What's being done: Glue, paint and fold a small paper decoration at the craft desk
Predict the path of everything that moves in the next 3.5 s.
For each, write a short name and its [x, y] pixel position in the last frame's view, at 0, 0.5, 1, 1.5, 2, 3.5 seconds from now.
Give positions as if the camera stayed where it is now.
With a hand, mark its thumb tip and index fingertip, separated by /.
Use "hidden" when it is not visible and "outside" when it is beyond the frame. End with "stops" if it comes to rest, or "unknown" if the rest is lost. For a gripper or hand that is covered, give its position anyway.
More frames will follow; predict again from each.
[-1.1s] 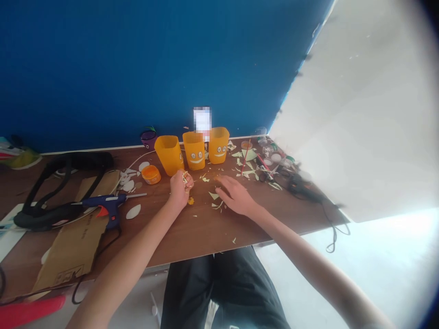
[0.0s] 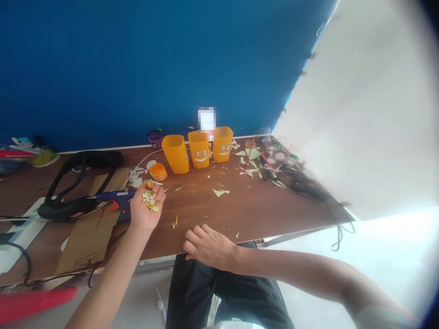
handful of paper scraps: [150, 198] [197, 195] [201, 188] [205, 182] stops
left hand: [154, 187]/[150, 190] [202, 185]/[202, 182] unknown
right hand: [186, 259]/[187, 244] [214, 189]/[216, 195] [207, 182]/[207, 170] [222, 165]/[223, 175] [226, 152]/[233, 145] [233, 151]/[223, 145]

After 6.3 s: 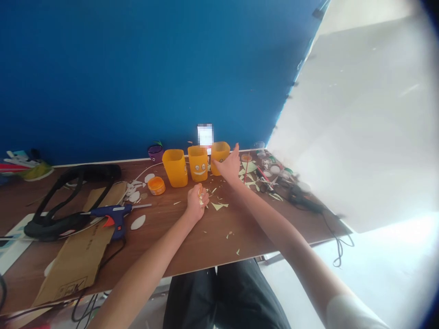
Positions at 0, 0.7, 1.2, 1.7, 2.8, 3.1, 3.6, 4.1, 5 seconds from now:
yellow smiley-face cup: [219, 158] [233, 146] [241, 144] stops
yellow smiley-face cup: [199, 164] [199, 164] [199, 164] [198, 162] [227, 144] stops
yellow smiley-face cup: [176, 168] [176, 168] [176, 168] [176, 168] [176, 168] [175, 169] [181, 143] [188, 150] [185, 148]
left hand: [204, 184]/[198, 193] [204, 181]/[204, 193] [203, 181]/[205, 192] [201, 180]/[203, 190] [202, 180]/[203, 191] [201, 181]/[202, 191] [202, 181]/[203, 191] [202, 181]/[203, 191] [195, 180]/[196, 188]
right hand: [214, 159]/[237, 144] [227, 148]/[247, 135] [230, 147]/[254, 134] [192, 165]/[209, 142] [203, 140]/[206, 132] [159, 171]/[168, 154] [178, 147]/[181, 129] [181, 152]/[185, 135] [215, 142]/[214, 145]

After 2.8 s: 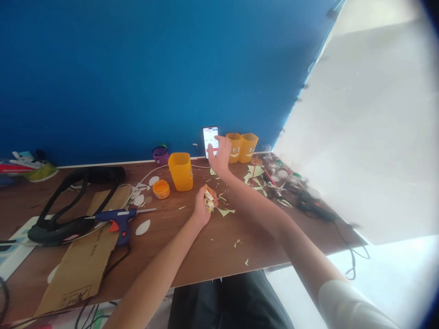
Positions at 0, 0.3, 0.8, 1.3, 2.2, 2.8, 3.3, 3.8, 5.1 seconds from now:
yellow smiley-face cup: [181, 172] [181, 173] [187, 146] [193, 153] stops
pale green paper offcuts: [255, 171] [255, 171] [255, 171] [255, 171] [255, 171] [243, 173] [244, 177] stops
left hand: [209, 185]/[210, 196] [208, 186]/[209, 197] [209, 186]/[210, 196] [209, 186]/[210, 197] [201, 184]/[203, 193] stops
right hand: [210, 144]/[214, 135] [165, 175]/[174, 158] [184, 150]/[187, 132] [187, 155]/[191, 137] [222, 145]/[220, 148] [236, 174]/[237, 175] [268, 179]/[270, 177] unknown

